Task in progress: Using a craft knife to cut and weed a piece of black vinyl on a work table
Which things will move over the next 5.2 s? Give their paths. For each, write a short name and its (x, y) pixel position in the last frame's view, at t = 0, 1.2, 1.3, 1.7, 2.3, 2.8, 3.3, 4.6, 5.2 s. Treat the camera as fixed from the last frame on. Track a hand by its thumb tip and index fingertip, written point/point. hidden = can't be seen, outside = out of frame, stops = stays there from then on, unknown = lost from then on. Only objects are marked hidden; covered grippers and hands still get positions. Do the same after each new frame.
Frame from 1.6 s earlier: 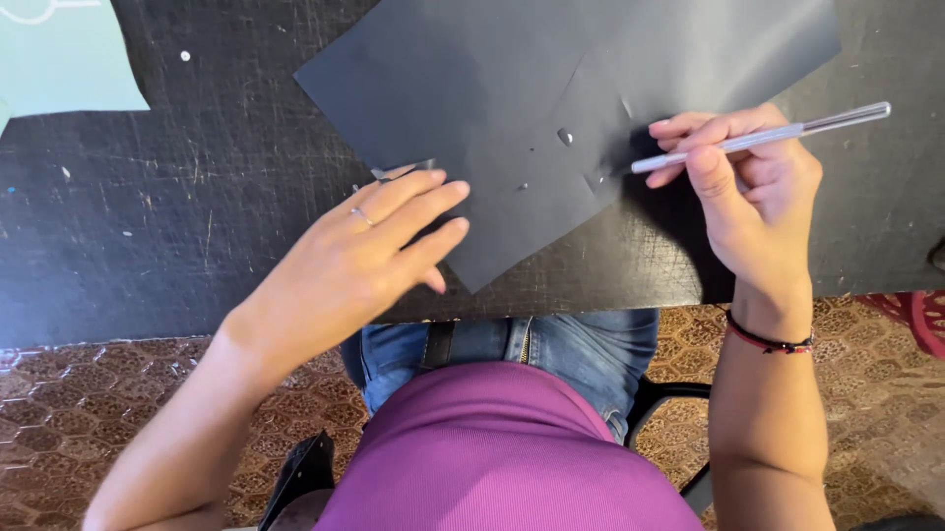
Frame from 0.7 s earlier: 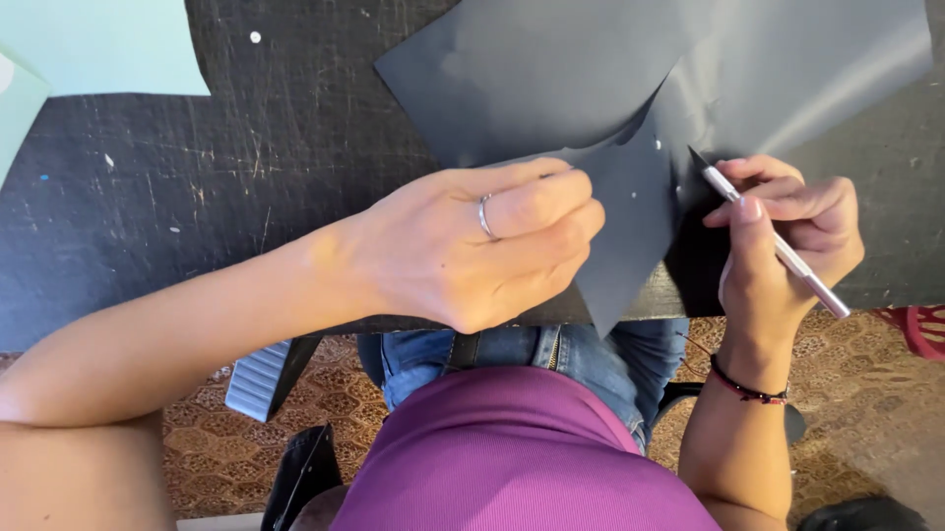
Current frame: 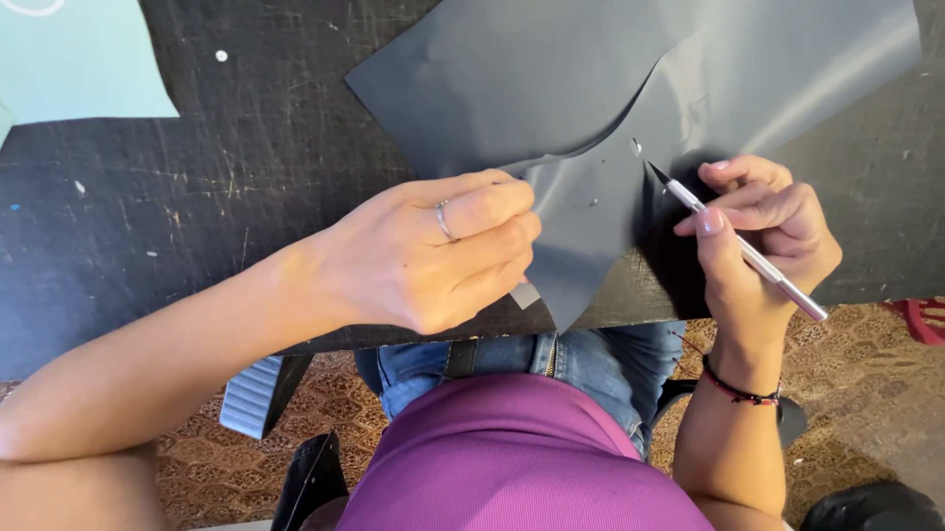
silver craft knife: (738, 243) (716, 243) (729, 245) (832, 202) outside (827, 218) (806, 217) (782, 200) (818, 205)
black vinyl sheet with backing: (628, 111) (640, 111) (641, 111) (642, 108) (597, 169) (584, 151) (593, 155) (586, 147) (590, 141)
left hand: (538, 213)/(498, 243) (559, 242)/(558, 249) (569, 251)/(540, 259) (619, 307)/(598, 299) (714, 385)/(727, 368) (656, 274)/(647, 270) (645, 276)/(632, 273) (646, 277)/(643, 274) (655, 271)/(653, 274)
right hand: (710, 204)/(732, 231) (688, 206)/(709, 234) (709, 209)/(725, 238) (825, 165)/(829, 181) (925, 77)/(887, 94) (777, 210)/(767, 221) (753, 206)/(752, 214) (731, 189)/(722, 207) (811, 194)/(788, 211)

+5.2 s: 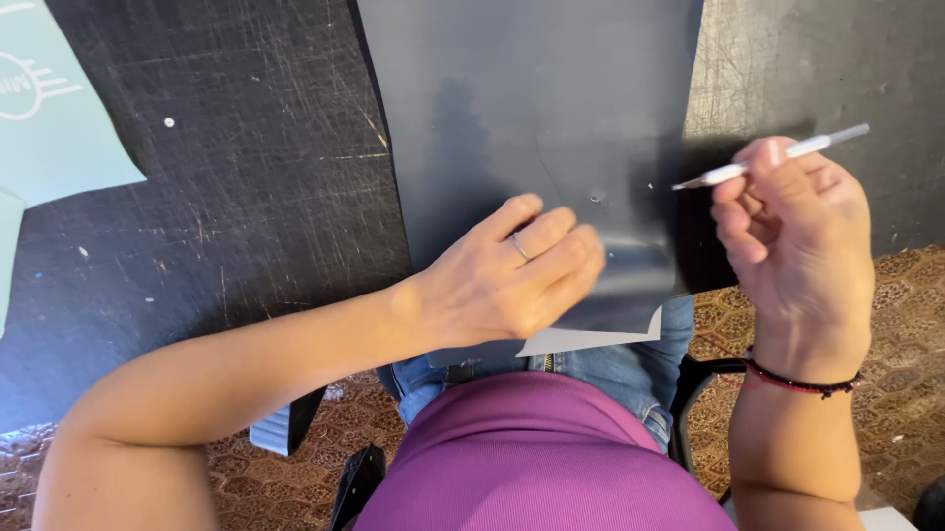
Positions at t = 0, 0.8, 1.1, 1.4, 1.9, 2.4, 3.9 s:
silver craft knife: (772, 158) (789, 240) (760, 275) (664, 259) (660, 246) (819, 237) (791, 223)
left hand: (588, 253)/(592, 257) outside outside outside outside/(627, 27) outside outside
right hand: (761, 148)/(745, 170) (774, 230)/(772, 225) (744, 295)/(741, 264) (640, 288)/(633, 259) (636, 276)/(635, 246) (776, 277)/(806, 224) (740, 256)/(768, 218)

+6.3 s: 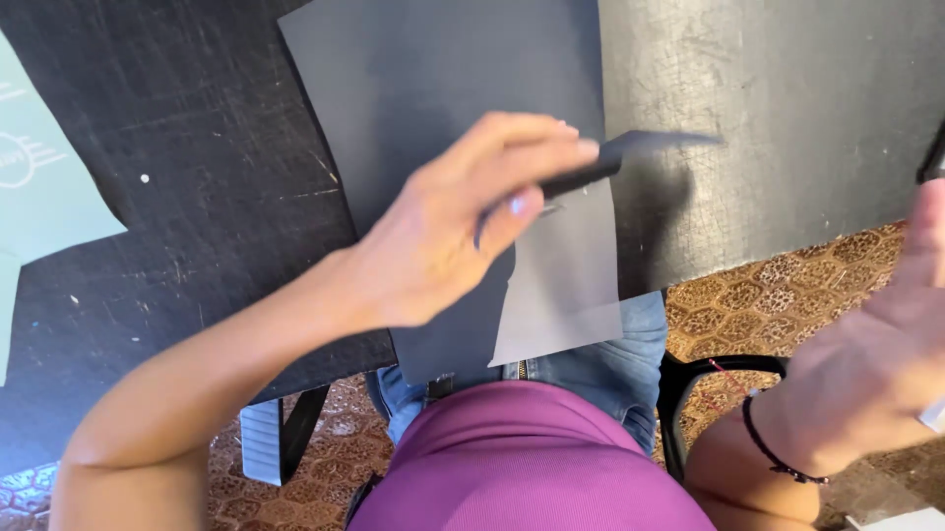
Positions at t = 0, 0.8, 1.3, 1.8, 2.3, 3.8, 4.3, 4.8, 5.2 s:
silver craft knife: (933, 416) (771, 244) (555, 337) (529, 357) (759, 237) (613, 309) (738, 225) (766, 226) (794, 228)
black vinyl sheet with backing: (472, 162) (443, 167) (424, 193) (424, 193) (424, 193) (424, 193) (469, 172) (496, 195) (542, 236)
left hand: (531, 199)/(589, 153) (451, 297)/(482, 161) (389, 347)/(295, 175) (193, 385)/(142, 164) (452, 311)/(495, 279) (321, 225)/(410, 158) (499, 338)/(515, 323) (690, 275)/(657, 294) (766, 159)/(688, 195)
right hand: (944, 318)/outside (822, 276)/(772, 189) (537, 401)/(538, 313) (534, 449)/(487, 330) (754, 224)/(723, 236) (601, 311)/(596, 299) (698, 212)/(696, 212) outside (719, 271)/(798, 192)

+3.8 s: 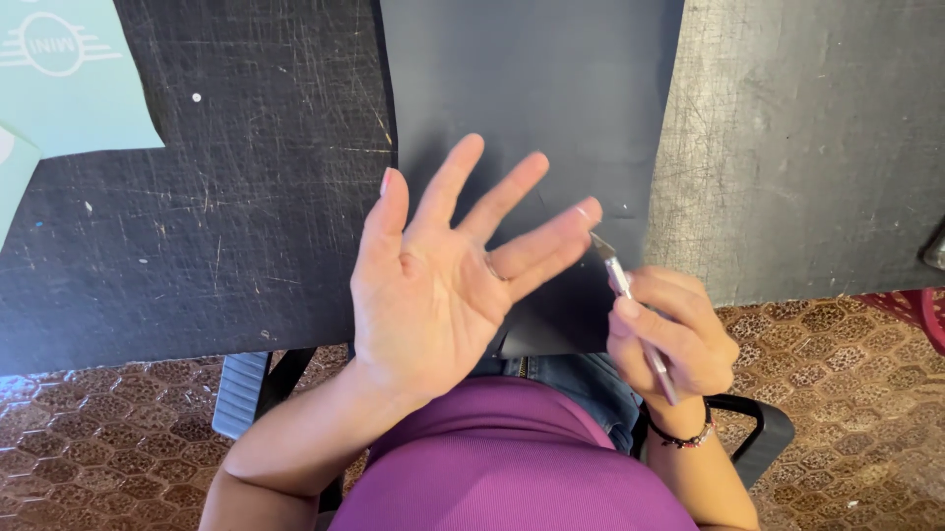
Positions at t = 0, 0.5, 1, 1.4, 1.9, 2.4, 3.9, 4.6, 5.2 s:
silver craft knife: (635, 317) (762, 261) (792, 265) (821, 270) (824, 260) (775, 249) (695, 267) stops
black vinyl sheet with backing: (527, 148) (532, 157) (543, 185) (575, 231) (566, 224) (566, 226) (581, 216) stops
left hand: (393, 175)/(482, 131) (517, 326)/(534, 315) (710, 299)/(673, 313) (806, 202)/(724, 223) (775, 197)/(749, 216) (552, 191)/(537, 214) (593, 197)/(622, 175) (608, 203)/(606, 183) (616, 200)/(611, 171)
right hand: (623, 317)/(621, 305) (727, 242)/(724, 242) outside (746, 297)/(828, 239) (750, 286)/(835, 233) (786, 230)/(795, 209) (663, 217)/(673, 246) stops

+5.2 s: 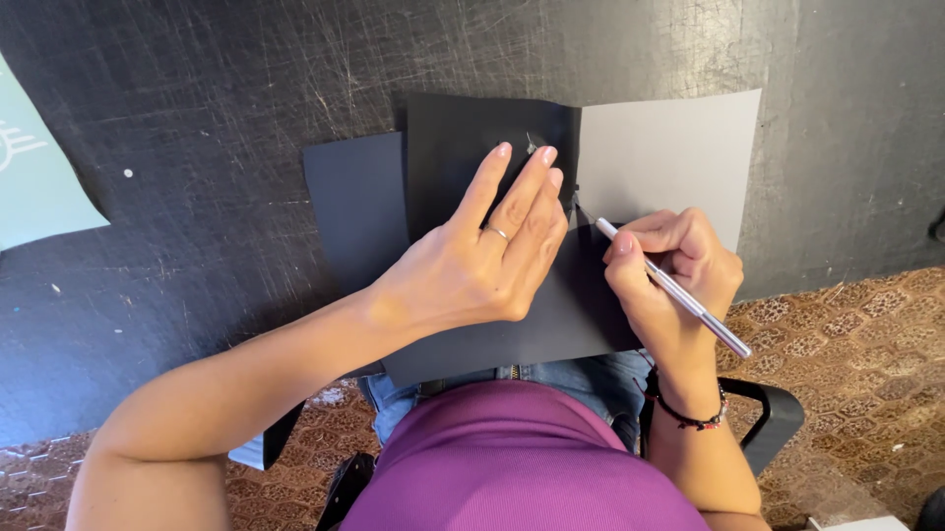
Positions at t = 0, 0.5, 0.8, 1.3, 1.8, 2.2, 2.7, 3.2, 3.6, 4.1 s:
silver craft knife: (664, 282) (660, 286) (659, 287) (656, 289) (667, 286) (652, 276) (650, 277) (665, 270) (662, 241) (643, 249)
left hand: (560, 228)/(556, 192) (551, 229)/(570, 199) (552, 231)/(570, 198) (553, 233)/(569, 203) (554, 229)/(568, 197) (557, 236)/(566, 204) (552, 246)/(561, 211) (557, 235)/(566, 206) (508, 156)/(496, 99) (478, 144)/(454, 134)
right hand: (621, 230)/(642, 259) (617, 232)/(638, 260) (615, 232)/(637, 261) (614, 233)/(634, 262) (628, 231)/(644, 258) (614, 226)/(626, 247) (611, 227)/(625, 248) (632, 218)/(639, 240) (626, 197)/(639, 214) (606, 198)/(628, 226)

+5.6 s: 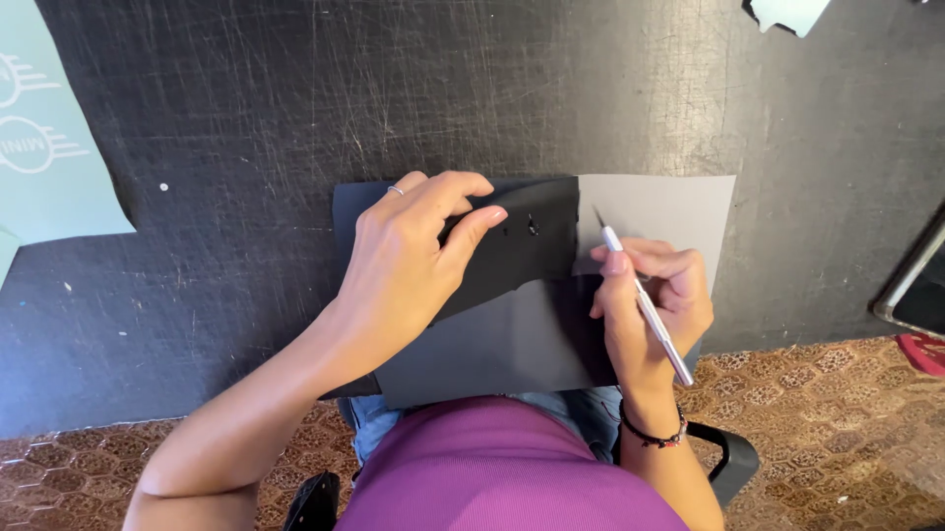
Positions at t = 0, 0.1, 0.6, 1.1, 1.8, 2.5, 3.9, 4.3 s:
silver craft knife: (644, 299) (654, 293) (627, 282) (640, 300) (637, 303) (628, 284) (642, 295) (662, 297)
left hand: (496, 216)/(487, 194) (496, 215)/(494, 193) (484, 223)/(502, 214) (486, 230)/(501, 220) (481, 214)/(495, 203) (482, 229)/(489, 206) (477, 212)/(464, 175) (547, 292)/(574, 229)
right hand: (617, 254)/(628, 268) (633, 254)/(647, 252) (599, 249)/(605, 242) (608, 254)/(612, 264) (603, 258)/(606, 267) (601, 245)/(603, 247) (610, 249)/(616, 258) (634, 250)/(645, 266)

